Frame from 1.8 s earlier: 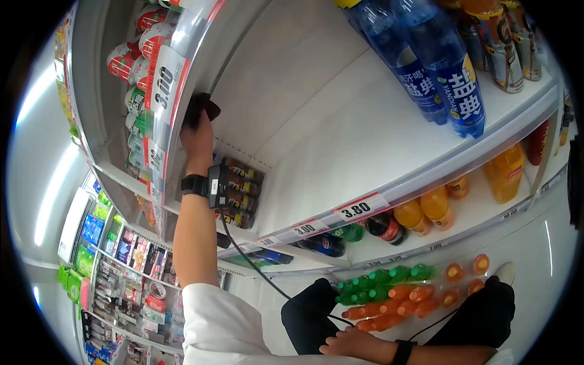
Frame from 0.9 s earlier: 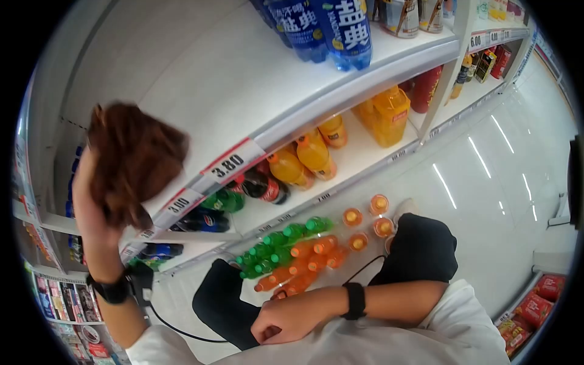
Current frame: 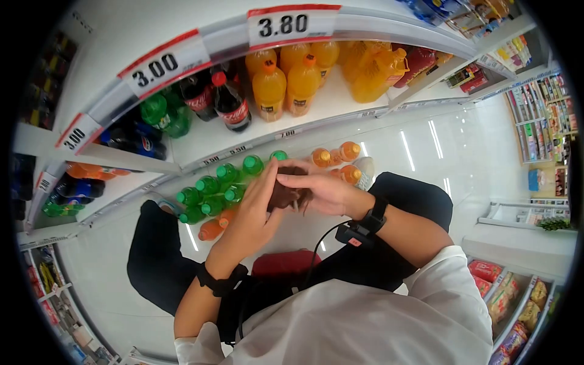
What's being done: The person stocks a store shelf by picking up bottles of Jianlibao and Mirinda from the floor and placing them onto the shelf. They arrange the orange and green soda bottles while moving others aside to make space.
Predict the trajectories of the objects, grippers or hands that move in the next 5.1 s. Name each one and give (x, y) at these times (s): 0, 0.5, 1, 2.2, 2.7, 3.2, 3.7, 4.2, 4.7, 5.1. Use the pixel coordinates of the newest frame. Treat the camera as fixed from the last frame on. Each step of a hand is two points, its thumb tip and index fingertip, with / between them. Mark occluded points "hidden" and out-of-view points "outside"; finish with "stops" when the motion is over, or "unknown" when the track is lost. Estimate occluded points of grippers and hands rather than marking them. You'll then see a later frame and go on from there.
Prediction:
brown cloth: (290, 189) (332, 106) (326, 108) stops
orange Jianlibao bottle with yellow cap: (345, 152) (345, 152) (345, 152) (318, 169) (282, 189) (267, 188) (210, 161) hidden hidden outside
left hand: (280, 205)/(279, 161) (255, 203)/(254, 186) (252, 195)/(251, 184) (286, 205)/(271, 173) (299, 222)/(287, 178) (255, 192)/(279, 178) (183, 180)/(208, 142) (157, 286)/(121, 199) (172, 197)/(169, 180) (187, 179)/(183, 166)
right hand: (283, 172)/(271, 165) (331, 111)/(331, 93) (344, 141)/(352, 135) (360, 148)/(356, 126) (262, 179)/(257, 157) (259, 110)/(264, 105) (211, 226)/(207, 142) unknown

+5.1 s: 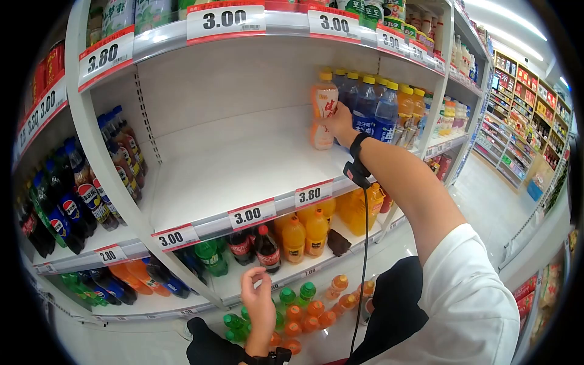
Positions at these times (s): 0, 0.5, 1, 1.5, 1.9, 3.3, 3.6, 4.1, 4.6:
orange Jianlibao bottle with yellow cap: (324, 109) (316, 109) (312, 109) (297, 101) stops
orange Jianlibao bottle with yellow cap: (336, 287) (336, 287) (336, 287) (336, 287) (336, 287) (327, 240) (293, 227) (296, 181) (298, 108)
left hand: (267, 275)/(264, 269) (277, 270)/(276, 266) (283, 271)/(283, 268) (281, 272)/(282, 267) (280, 268)/(282, 263) (331, 290)/(313, 268) (315, 282)/(288, 263) (300, 289)/(266, 260) (297, 283)/(284, 263)
right hand: (314, 117)/(323, 106) (314, 110)/(322, 101) (310, 108)/(321, 98) (315, 106)/(321, 98) (336, 267)/(345, 263) (328, 207)/(318, 186) (291, 268)/(294, 238) (286, 234)/(290, 193) (287, 120)/(293, 111)

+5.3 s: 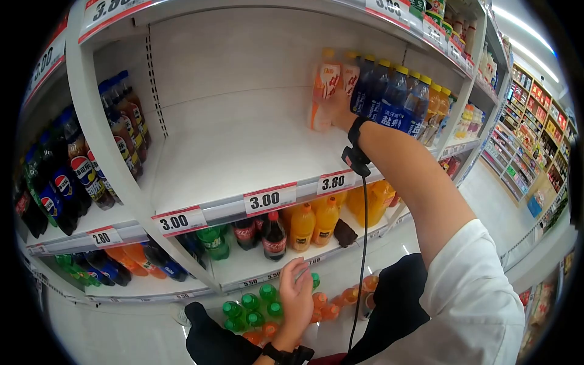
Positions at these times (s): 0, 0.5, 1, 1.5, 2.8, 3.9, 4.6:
orange Jianlibao bottle with yellow cap: (367, 285) (367, 285) (367, 285) (367, 285) (355, 256) (374, 97) (365, 103)
left hand: (310, 273)/(302, 258) (311, 271)/(303, 257) (306, 270)/(299, 257) (307, 272)/(301, 261) (355, 296)/(338, 266) (339, 289)/(315, 260) (330, 288)/(318, 268)
right hand: (313, 97)/(325, 93) (311, 94)/(324, 94) (368, 102)/(365, 100) (360, 272)/(359, 264) (362, 240)/(339, 208) (364, 107)/(367, 100) (355, 106)/(364, 99)

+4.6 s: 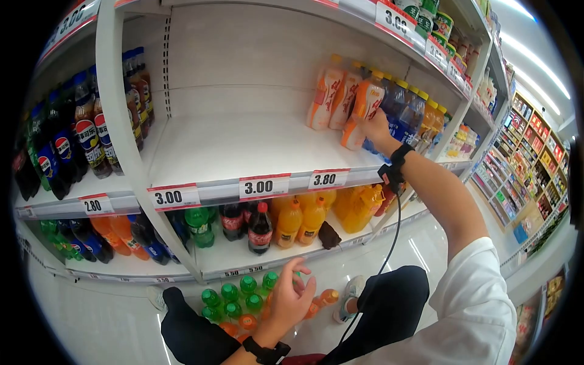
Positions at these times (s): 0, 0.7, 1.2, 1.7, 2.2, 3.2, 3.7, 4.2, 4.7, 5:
orange Jianlibao bottle with yellow cap: (325, 298) (325, 298) (325, 298) (325, 298) (325, 298) (345, 273) (322, 243) (310, 236) (366, 131) (359, 103)
left hand: (313, 279)/(302, 258) (314, 278)/(309, 264) (314, 278)/(309, 265) (311, 277)/(306, 267) (302, 272)/(300, 264) (311, 282)/(305, 267) (331, 289)/(320, 267) (316, 272)/(292, 249) (301, 274)/(279, 247) (292, 267)/(278, 248)
right hand: (354, 112)/(363, 107) (353, 151)/(347, 130) (351, 146)/(345, 126) (351, 160)/(349, 158) (335, 290)/(333, 282) (355, 269)/(350, 261) (344, 235)/(338, 203) (310, 285)/(293, 262) (352, 161)/(351, 137) (349, 121)/(349, 105)

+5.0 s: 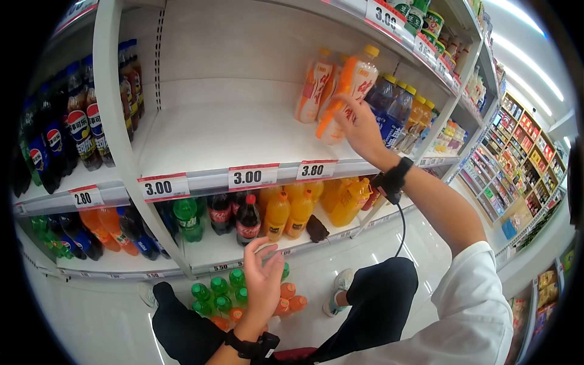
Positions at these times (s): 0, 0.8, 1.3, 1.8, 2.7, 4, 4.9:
orange Jianlibao bottle with yellow cap: (348, 95) (330, 99) (331, 99) (329, 96) (327, 96) (358, 98) (358, 98)
left hand: (282, 256)/(267, 237) (281, 255)/(268, 240) (286, 257)/(275, 242) (283, 258)/(273, 243) (283, 256)/(272, 243) (368, 67)/(360, 50) (373, 96)/(368, 71)
right hand: (337, 113)/(337, 97) (320, 114)/(321, 99) (323, 137)/(316, 121) (318, 134)/(314, 116) (318, 133)/(317, 120) (312, 262)/(315, 264) (303, 270)/(305, 273)

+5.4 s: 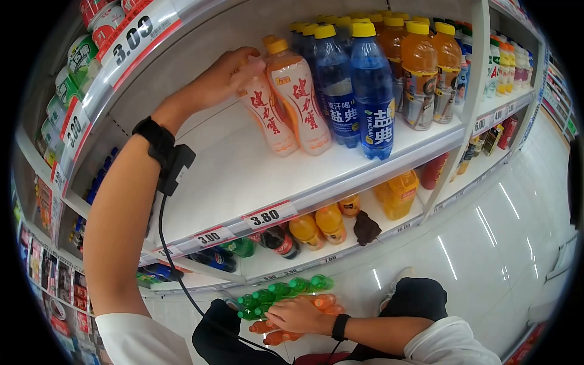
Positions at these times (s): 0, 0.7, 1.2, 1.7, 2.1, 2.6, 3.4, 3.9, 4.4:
orange Jianlibao bottle with yellow cap: (223, 125) (223, 125) (223, 125) (223, 125) (223, 125) (233, 103) (250, 69) stops
left hand: (270, 67)/(258, 52) (258, 94)/(249, 54) (258, 96)/(252, 61) (219, 55)/(220, 56) (248, 37)/(244, 35) (277, 40)/(273, 42) (257, 42)/(256, 47) (248, 57)/(247, 58) (247, 55)/(247, 55)
right hand: (270, 315)/(277, 314) (267, 316)/(274, 316) (267, 317)/(274, 316) (267, 316)/(274, 315) (265, 308)/(269, 306) (255, 311)/(258, 308) (250, 309)/(256, 308) (250, 312)/(256, 311) (249, 314)/(254, 313)

